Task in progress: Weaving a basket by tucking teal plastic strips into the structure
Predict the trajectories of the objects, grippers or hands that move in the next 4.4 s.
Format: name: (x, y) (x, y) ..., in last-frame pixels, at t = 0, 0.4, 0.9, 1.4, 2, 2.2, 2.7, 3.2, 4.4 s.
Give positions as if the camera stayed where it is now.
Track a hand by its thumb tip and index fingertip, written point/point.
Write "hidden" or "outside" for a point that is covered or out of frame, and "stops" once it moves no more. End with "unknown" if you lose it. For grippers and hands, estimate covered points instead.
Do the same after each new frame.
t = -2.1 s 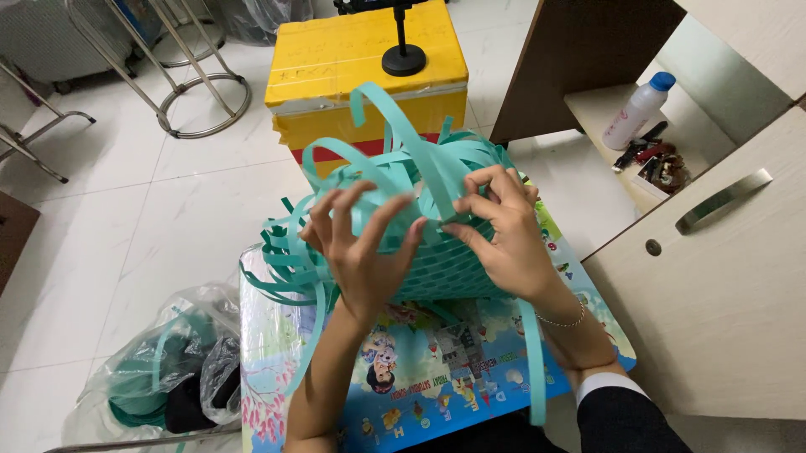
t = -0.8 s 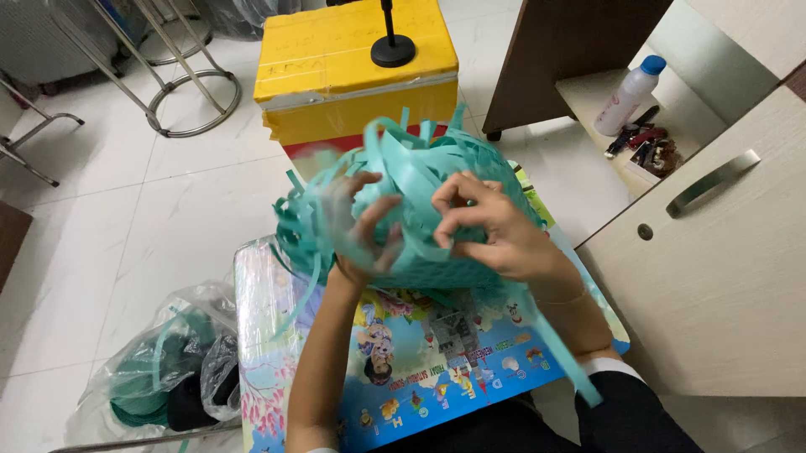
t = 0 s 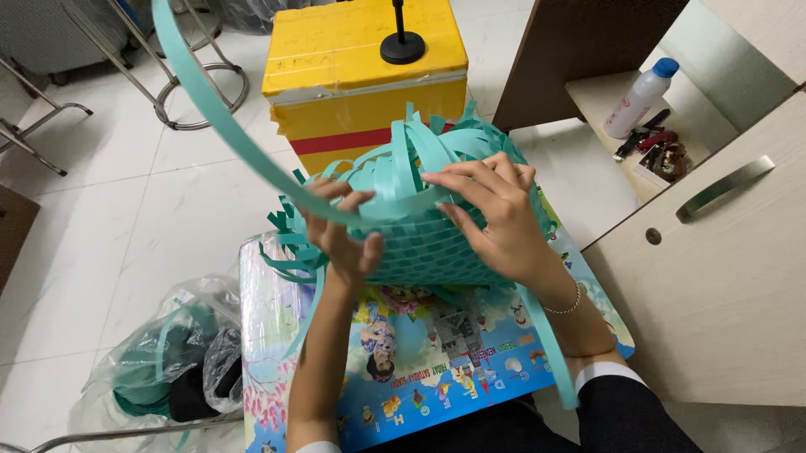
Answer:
left hand: (382, 240)/(370, 193) (366, 223)/(373, 165) (398, 212)/(374, 168) (403, 212)/(380, 194) (397, 214)/(372, 222) (394, 221)/(380, 223) (385, 203)/(381, 193) (395, 217)/(396, 210) (401, 218)/(405, 206)
right hand: (440, 200)/(425, 180) (446, 197)/(427, 182) (434, 211)/(430, 155) (444, 207)/(436, 170) (436, 207)/(435, 189) (441, 208)/(434, 181) (449, 200)/(442, 173) (435, 252)/(438, 204) (417, 193)/(426, 194)

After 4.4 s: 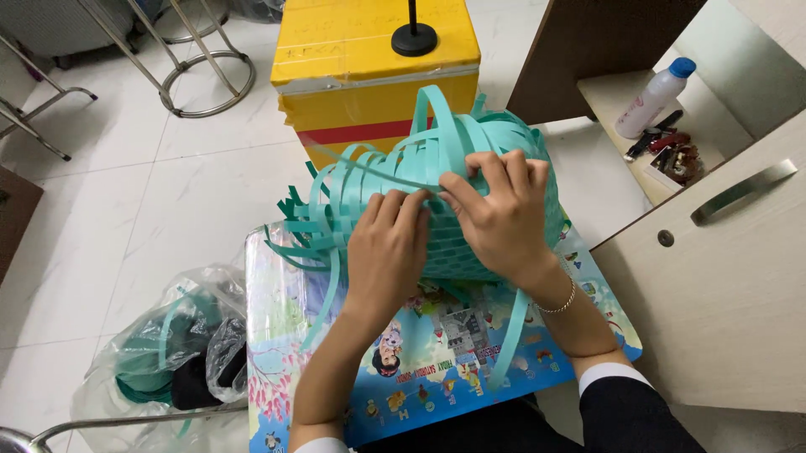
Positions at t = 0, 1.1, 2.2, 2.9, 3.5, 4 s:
teal woven plastic basket: (426, 205) (442, 194) stops
left hand: (423, 208)/(428, 196) (457, 204)/(456, 207) (450, 190)/(446, 173) (439, 182)/(439, 174) (432, 178)/(418, 180) (459, 209)/(448, 217)
right hand: (441, 184)/(450, 185) (477, 163)/(485, 163) (472, 175)/(473, 176) (523, 182)/(524, 149) (493, 184)/(504, 164) (476, 219)/(462, 205)

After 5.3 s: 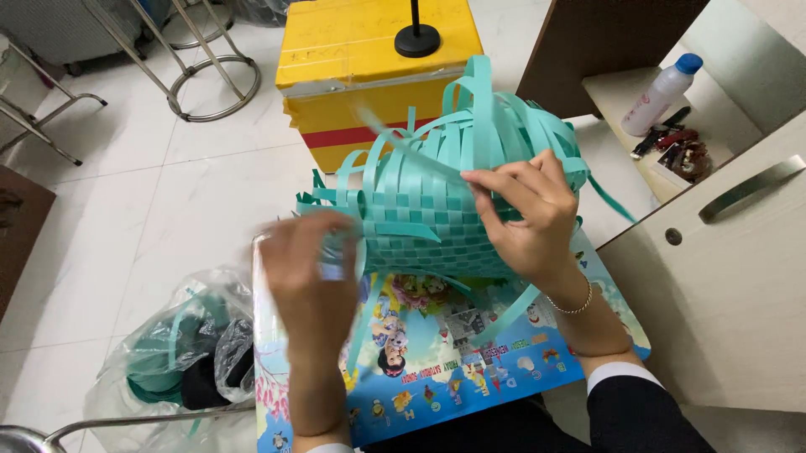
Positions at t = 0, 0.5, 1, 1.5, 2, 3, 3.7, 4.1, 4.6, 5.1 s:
teal woven plastic basket: (447, 199) (449, 200) (450, 196) (448, 197) (445, 196) (460, 197) stops
left hand: (350, 223)/(352, 217) (446, 203)/(442, 177) (452, 208)/(456, 207) (432, 186)/(431, 191) (435, 198)/(441, 196) (435, 195)/(432, 172) (453, 215)/(451, 213) (424, 188)/(427, 186) (432, 193)/(427, 196) (401, 199)/(407, 178)
right hand: (473, 176)/(461, 175) (464, 200)/(454, 198) (472, 171)/(465, 161) (464, 192)/(456, 170) (453, 203)/(441, 181) (462, 202)/(456, 188) (469, 171)/(483, 176) (446, 188)/(461, 179) (455, 191)/(469, 181) (463, 187)/(472, 181)

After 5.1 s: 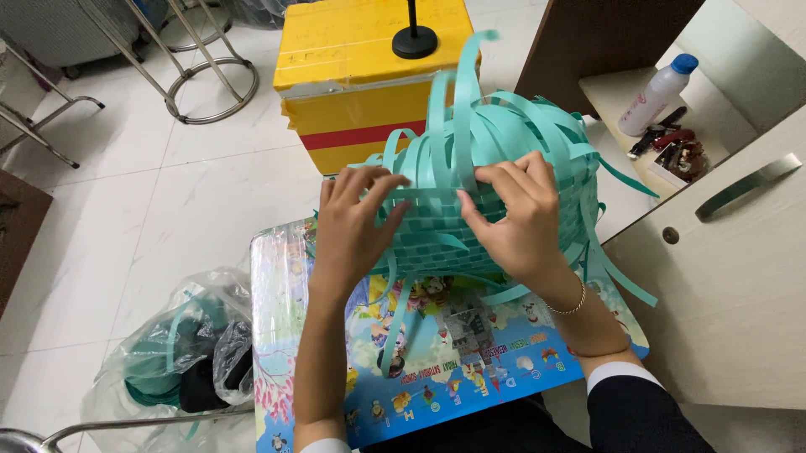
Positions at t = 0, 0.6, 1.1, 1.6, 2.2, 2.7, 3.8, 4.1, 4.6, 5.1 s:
teal woven plastic basket: (466, 199) (467, 199) (469, 198) (472, 201) (473, 196) (466, 195) (464, 198) (476, 198) (483, 202) (486, 211)
left hand: (401, 199)/(407, 179) (437, 195)/(417, 176) (432, 187)/(422, 172) (439, 190)/(422, 180) (440, 205)/(430, 220) (423, 199)/(427, 196) (435, 218)/(440, 213) (334, 206)/(348, 219) (383, 231)/(420, 213) (444, 247)/(435, 242)
right hand: (463, 187)/(472, 181) (462, 188)/(469, 181) (467, 184)/(474, 182) (470, 186)/(475, 183) (480, 163)/(484, 163) (462, 184)/(482, 190) (433, 216)/(434, 196) (441, 215)/(447, 212) (466, 232)/(472, 231) (451, 243)/(479, 222)

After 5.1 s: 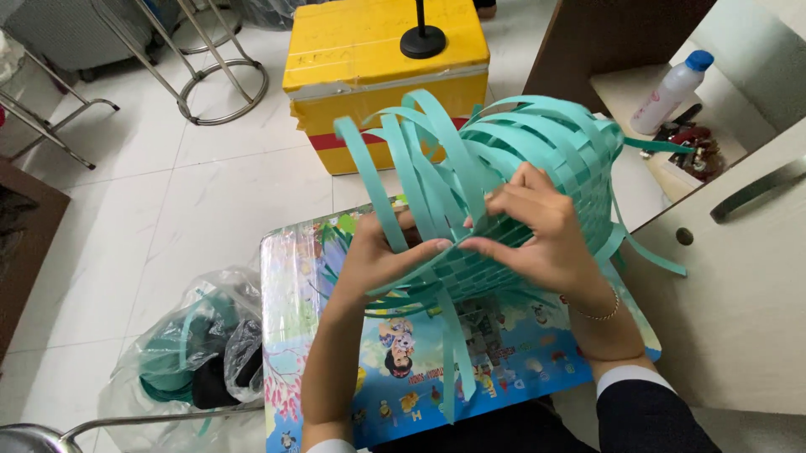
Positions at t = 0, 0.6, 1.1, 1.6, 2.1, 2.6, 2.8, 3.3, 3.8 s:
teal woven plastic basket: (491, 211) (505, 209) (502, 203) (493, 207) (492, 212) (491, 222) (491, 226) (485, 216) (470, 214)
left hand: (448, 247)/(440, 241) (450, 241)/(453, 238) (445, 226)/(433, 221) (441, 240)/(437, 231) (434, 220)/(431, 229) (432, 275)/(447, 231) (432, 281)/(446, 216) (388, 239)/(382, 182) (376, 230)/(373, 179)
right hand: (456, 243)/(484, 222) (469, 197)/(481, 201) (474, 203)/(479, 202) (459, 232)/(466, 224) (450, 238)/(459, 234) (445, 246)/(455, 219) (466, 234)/(474, 202) (543, 159)/(538, 104) (613, 140)/(617, 59)

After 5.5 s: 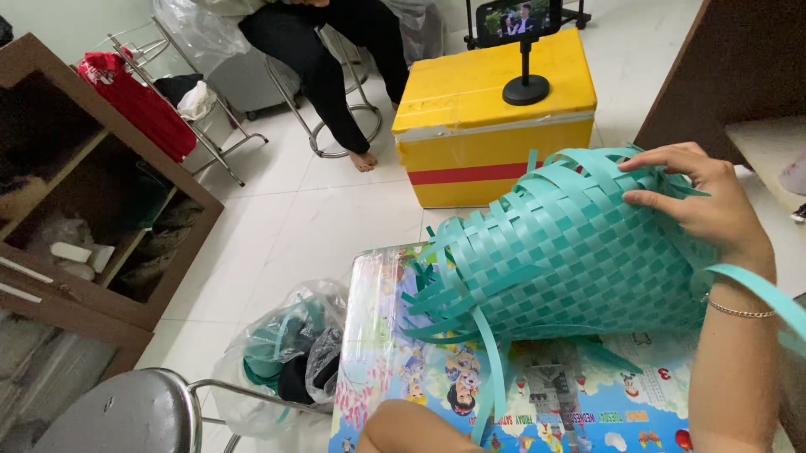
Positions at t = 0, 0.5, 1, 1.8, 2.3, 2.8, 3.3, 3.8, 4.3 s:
teal woven plastic basket: (560, 258) (556, 250) (561, 246) (559, 246) (555, 251) (558, 259) (542, 273) (521, 284) (530, 270)
right hand: (626, 200)/(622, 168) (624, 197)/(624, 168) (634, 195)/(638, 164) (622, 193)/(631, 166) (617, 199)/(621, 163) (594, 204)/(604, 177) (576, 221)/(584, 203) (552, 242)/(555, 219) (572, 217)/(583, 199)

